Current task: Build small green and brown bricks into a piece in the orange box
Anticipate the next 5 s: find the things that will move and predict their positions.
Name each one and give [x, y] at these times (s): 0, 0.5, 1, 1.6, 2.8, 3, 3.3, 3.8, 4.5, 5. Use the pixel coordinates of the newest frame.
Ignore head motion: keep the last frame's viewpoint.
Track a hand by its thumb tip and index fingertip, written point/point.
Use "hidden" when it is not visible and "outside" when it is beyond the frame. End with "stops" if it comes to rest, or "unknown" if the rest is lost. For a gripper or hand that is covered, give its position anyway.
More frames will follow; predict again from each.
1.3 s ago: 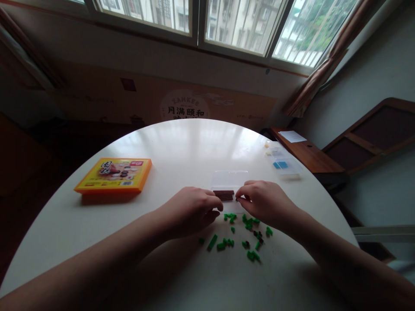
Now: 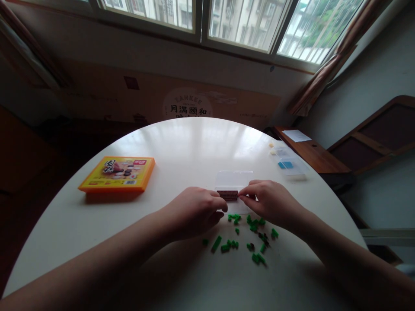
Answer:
small brown brick: [265, 236] [265, 236] [265, 236] [266, 234] [255, 215] [246, 200] [240, 198] [239, 200] stops
right hand: [242, 197]/[238, 200] [242, 197]/[237, 199] [258, 198]/[252, 200] [275, 230]/[273, 241] [266, 217]/[259, 219] [254, 204]/[247, 205] [246, 199]/[240, 203] [246, 200]/[239, 200] [244, 203]/[241, 208] [247, 205]/[239, 208]

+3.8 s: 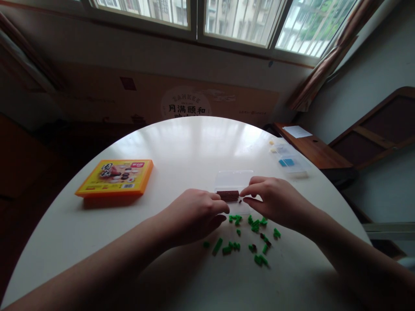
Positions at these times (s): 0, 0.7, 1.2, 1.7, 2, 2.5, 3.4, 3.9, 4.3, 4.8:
right hand: [247, 201]/[239, 201] [245, 204]/[242, 208] [248, 205]/[240, 209] [246, 200]/[241, 202] [246, 200]/[241, 203] [245, 199]/[239, 200] [281, 222]/[274, 234] [283, 228]/[271, 244] [275, 231]/[265, 244] [267, 232]/[266, 245]

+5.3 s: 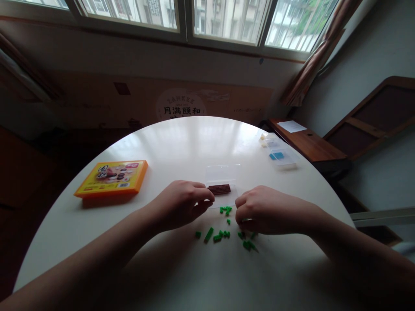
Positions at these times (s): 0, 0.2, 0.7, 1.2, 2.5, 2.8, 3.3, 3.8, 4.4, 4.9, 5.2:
right hand: [246, 223]/[251, 228] [246, 223]/[252, 226] [237, 195]/[236, 196] [234, 194]/[235, 197] [240, 194]/[235, 198] [241, 193]/[234, 194] [238, 192]/[234, 194] [238, 192]/[232, 193] stops

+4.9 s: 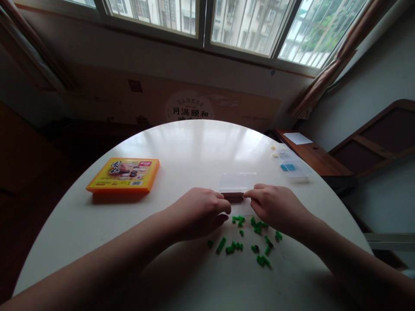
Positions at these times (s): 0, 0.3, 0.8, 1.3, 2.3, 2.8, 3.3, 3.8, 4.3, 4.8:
small brown brick: [257, 248] [257, 248] [257, 248] [257, 248] [254, 246] [248, 209] [243, 211] [241, 213] [241, 212] [251, 198]
left hand: [223, 217]/[226, 219] [223, 217]/[226, 218] [224, 215]/[228, 216] [228, 230]/[231, 236] [226, 199]/[219, 205] [231, 207]/[230, 208] [241, 217]/[246, 214] [240, 217]/[241, 215] [242, 218]/[244, 217] [232, 211]/[228, 210]
right hand: [251, 200]/[244, 199] [251, 199]/[244, 198] [263, 196]/[252, 195] [276, 236]/[276, 248] [263, 249]/[261, 252] [258, 214]/[253, 216] [249, 219]/[247, 217] [249, 219]/[244, 216] [245, 220]/[239, 216] [253, 198]/[251, 200]

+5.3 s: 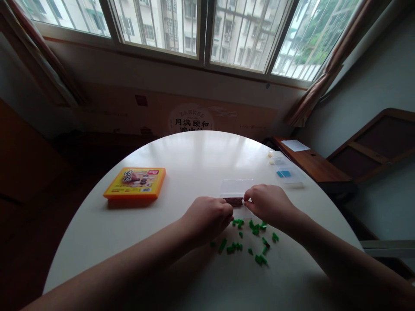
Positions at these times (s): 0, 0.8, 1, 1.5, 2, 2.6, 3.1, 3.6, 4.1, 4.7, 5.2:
small brown brick: [268, 246] [268, 246] [268, 246] [268, 246] [268, 246] [268, 246] [268, 246] [268, 245] [268, 243] [260, 233] [245, 218]
left hand: [231, 216]/[225, 221] [231, 217]/[225, 222] [231, 217]/[224, 222] [230, 217]/[224, 223] [231, 217]/[224, 222] [231, 217]/[225, 222] [232, 213]/[228, 216] [231, 211]/[226, 213] [231, 209]/[226, 212] [235, 214]/[230, 217] [248, 223]/[249, 221]
right hand: [247, 201]/[246, 203] [253, 204]/[247, 207] [252, 205]/[246, 207] [250, 204]/[246, 207] [249, 203]/[245, 206] [249, 203]/[246, 205] [273, 229]/[270, 238] unknown

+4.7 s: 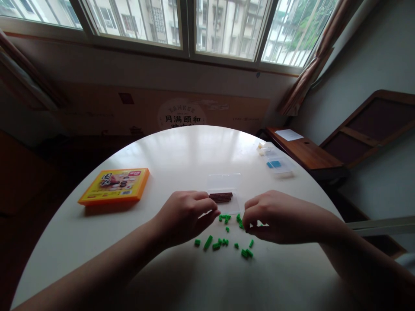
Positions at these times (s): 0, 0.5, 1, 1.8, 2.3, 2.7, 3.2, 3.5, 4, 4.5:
small brown brick: [246, 229] [228, 215] [225, 212] [237, 194] [232, 198] [231, 198] [233, 198] [233, 195] [232, 195] hidden
left hand: [217, 213]/[213, 216] [230, 221]/[232, 218] [229, 214]/[229, 218] [219, 207]/[222, 204] [217, 212]/[218, 210] [217, 212]/[219, 210] [215, 213]/[215, 218] [214, 214]/[210, 222] stops
right hand: [254, 228]/[252, 235] [233, 220]/[231, 220] [231, 218]/[227, 215] [240, 198]/[236, 198] [235, 199]/[232, 202] [235, 198]/[231, 201] [237, 200]/[235, 204] [237, 198]/[237, 202] [237, 196]/[238, 201] [240, 202]/[243, 209]

